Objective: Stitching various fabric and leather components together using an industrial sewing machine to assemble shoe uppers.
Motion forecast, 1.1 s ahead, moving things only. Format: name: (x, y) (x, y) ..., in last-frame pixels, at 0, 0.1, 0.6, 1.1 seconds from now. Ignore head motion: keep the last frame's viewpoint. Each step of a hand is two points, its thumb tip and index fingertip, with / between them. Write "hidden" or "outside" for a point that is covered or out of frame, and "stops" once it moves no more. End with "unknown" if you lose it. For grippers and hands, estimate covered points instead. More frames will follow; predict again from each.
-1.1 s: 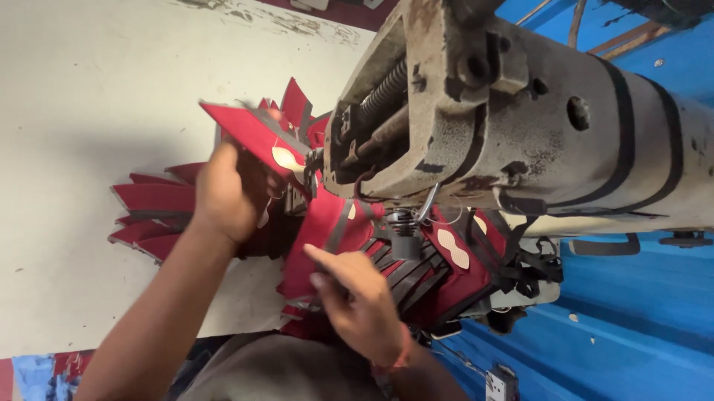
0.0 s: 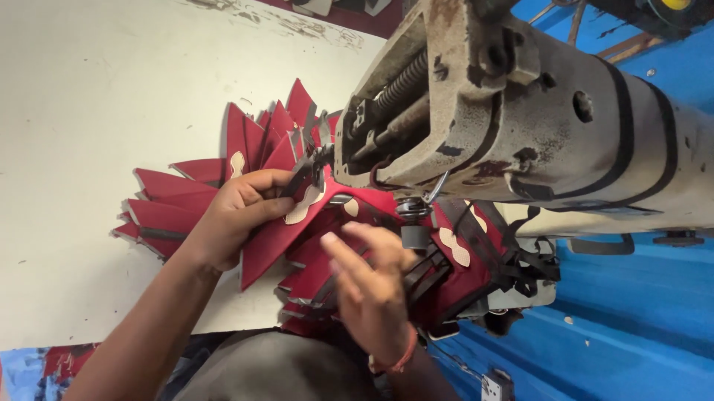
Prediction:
red shoe upper with cream patch and grey trim: (286, 226) (281, 225) (284, 228) (308, 223)
right hand: (339, 265)/(329, 235) (309, 284)/(298, 254) (274, 306)/(266, 261) (308, 297)/(302, 260)

